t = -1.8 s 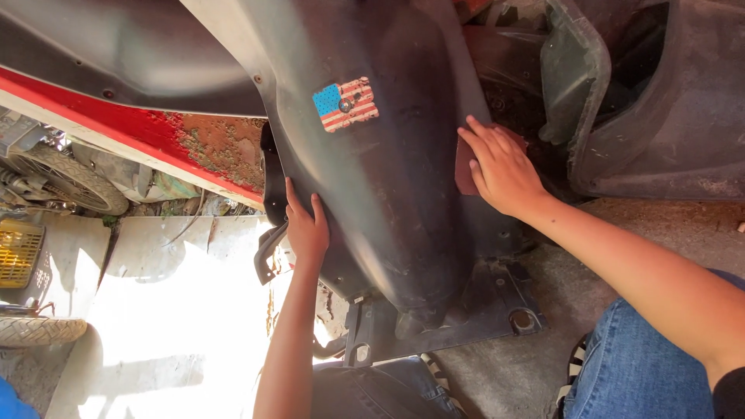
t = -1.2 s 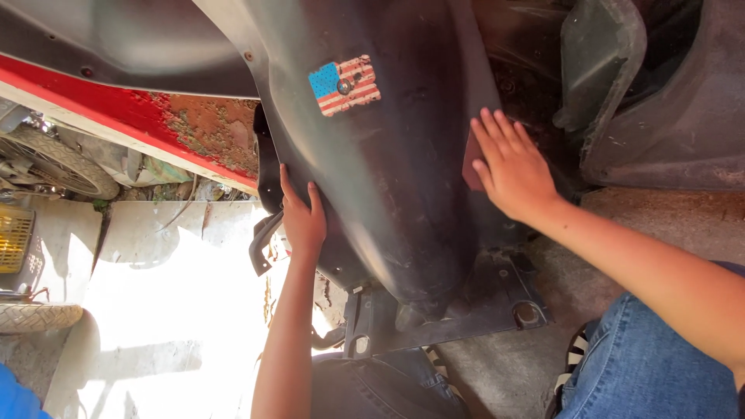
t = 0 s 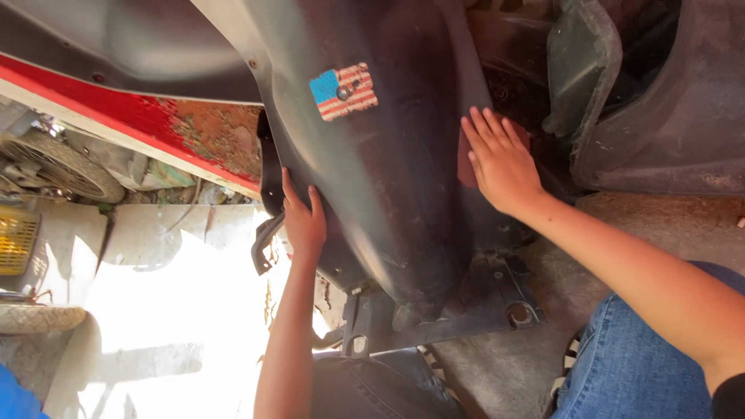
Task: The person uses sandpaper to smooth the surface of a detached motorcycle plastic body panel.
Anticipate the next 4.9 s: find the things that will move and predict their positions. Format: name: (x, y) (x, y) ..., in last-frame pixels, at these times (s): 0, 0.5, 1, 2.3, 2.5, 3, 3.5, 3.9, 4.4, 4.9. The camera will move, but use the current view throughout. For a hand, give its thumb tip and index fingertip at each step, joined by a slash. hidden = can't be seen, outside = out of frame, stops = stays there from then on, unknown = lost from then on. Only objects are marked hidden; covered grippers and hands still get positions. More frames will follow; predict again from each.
reddish-brown sandpaper sheet: (490, 154) (494, 123) (498, 125) (475, 40) (485, 75) (487, 67) (474, 56) (473, 48) (465, 23) (476, 46)
right hand: (471, 152)/(466, 118) (465, 122)/(470, 84) (471, 131)/(471, 95) (441, 36)/(448, 2) (445, 73)/(458, 34) (445, 73)/(459, 34) (447, 50)/(448, 17) (444, 40)/(445, 8) (441, 19)/outside (441, 50)/(447, 11)

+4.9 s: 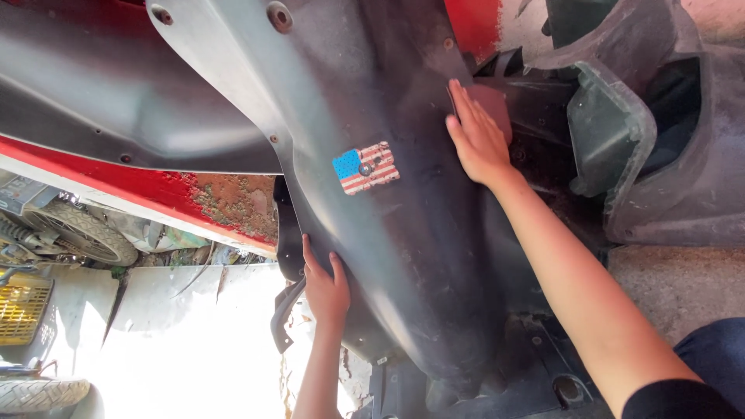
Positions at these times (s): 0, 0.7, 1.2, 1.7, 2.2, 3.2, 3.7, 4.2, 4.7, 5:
reddish-brown sandpaper sheet: (484, 115) (495, 154) (498, 161) (503, 202) (501, 202) (515, 223) (518, 235) (517, 235) (518, 246) (510, 244)
right hand: (451, 120)/(455, 84) (467, 141)/(470, 112) (469, 152)/(474, 122) (462, 197)/(479, 161) (459, 203)/(476, 162) (460, 242)/(479, 191) (466, 252)/(481, 204) (467, 253)/(480, 205) (470, 267)/(480, 221) (468, 256)/(477, 212)

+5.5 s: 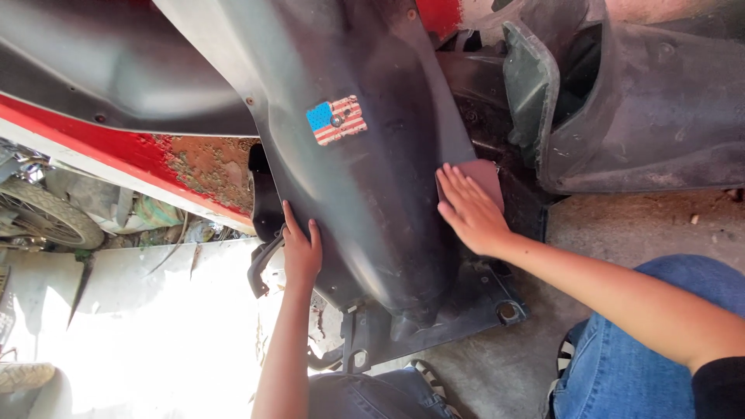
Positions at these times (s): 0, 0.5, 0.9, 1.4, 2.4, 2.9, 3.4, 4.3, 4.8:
reddish-brown sandpaper sheet: (473, 192) (472, 194) (469, 205) (478, 177) (453, 190) (451, 193) (458, 198) (457, 230) (461, 246)
right hand: (440, 207)/(442, 171) (438, 212)/(443, 172) (438, 221)/(440, 182) (447, 195)/(443, 161) (436, 221)/(431, 177) (455, 229)/(441, 193) (452, 254)/(448, 206) (435, 290)/(448, 232) (446, 296)/(454, 246)

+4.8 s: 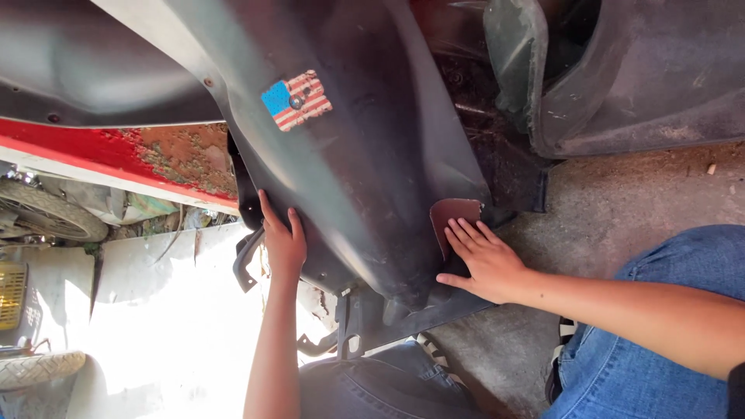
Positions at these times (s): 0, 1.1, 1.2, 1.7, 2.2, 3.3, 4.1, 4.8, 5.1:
reddish-brown sandpaper sheet: (455, 226) (457, 231) (456, 232) (444, 209) (445, 208) (439, 191) (452, 222) (449, 216) (446, 206)
right hand: (441, 280)/(449, 225) (467, 234)/(453, 226) (465, 239)/(450, 227) (449, 210)/(442, 193) (448, 220)/(426, 156) (448, 209)/(429, 190) (455, 276)/(444, 215) (452, 276)/(445, 213) (451, 271)/(448, 207)

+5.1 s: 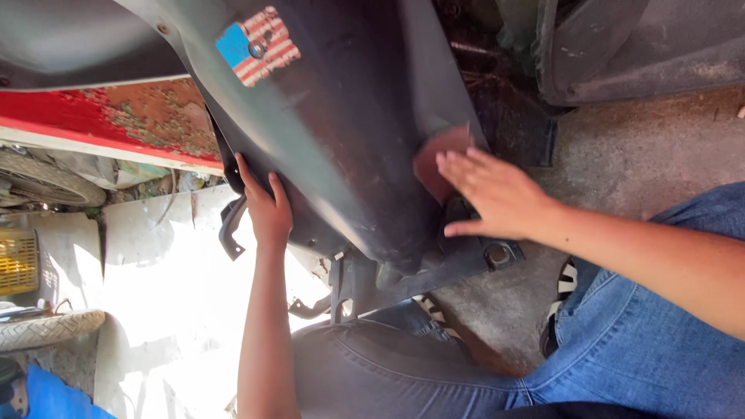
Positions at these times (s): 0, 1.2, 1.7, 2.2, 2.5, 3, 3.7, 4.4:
reddish-brown sandpaper sheet: (445, 161) (471, 179) (462, 127) (463, 106) (446, 110) (427, 193) (422, 202) (413, 211)
right hand: (450, 231)/(447, 163) (470, 251)/(461, 174) (460, 229)/(453, 144) (464, 167)/(447, 126) (446, 158)/(433, 130) (419, 235)/(418, 183) (416, 232)/(432, 182) (424, 213)/(438, 191)

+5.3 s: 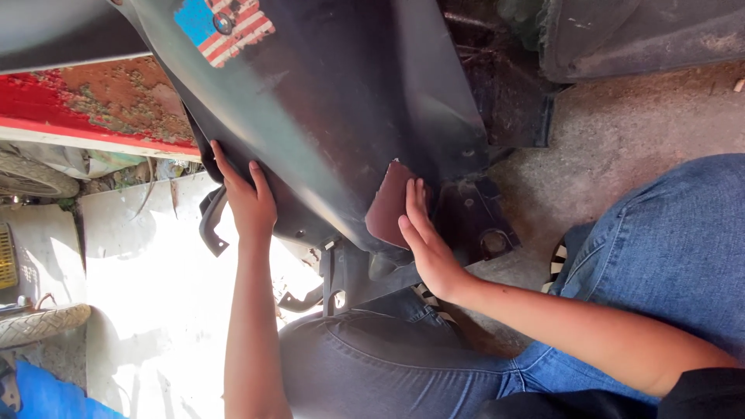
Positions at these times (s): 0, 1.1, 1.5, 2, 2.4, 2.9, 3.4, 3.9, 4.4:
reddish-brown sandpaper sheet: (392, 206) (416, 192) (397, 219) (385, 220) (388, 227) (377, 210) (382, 226) (378, 221) (355, 205)
right hand: (408, 210)/(422, 180) (404, 211)/(428, 176) (388, 253)/(404, 202) (395, 259)/(369, 228) (416, 249)/(371, 247) (403, 270)/(357, 242) (400, 290)/(360, 254) (377, 240)/(358, 233) (344, 241)/(322, 227)

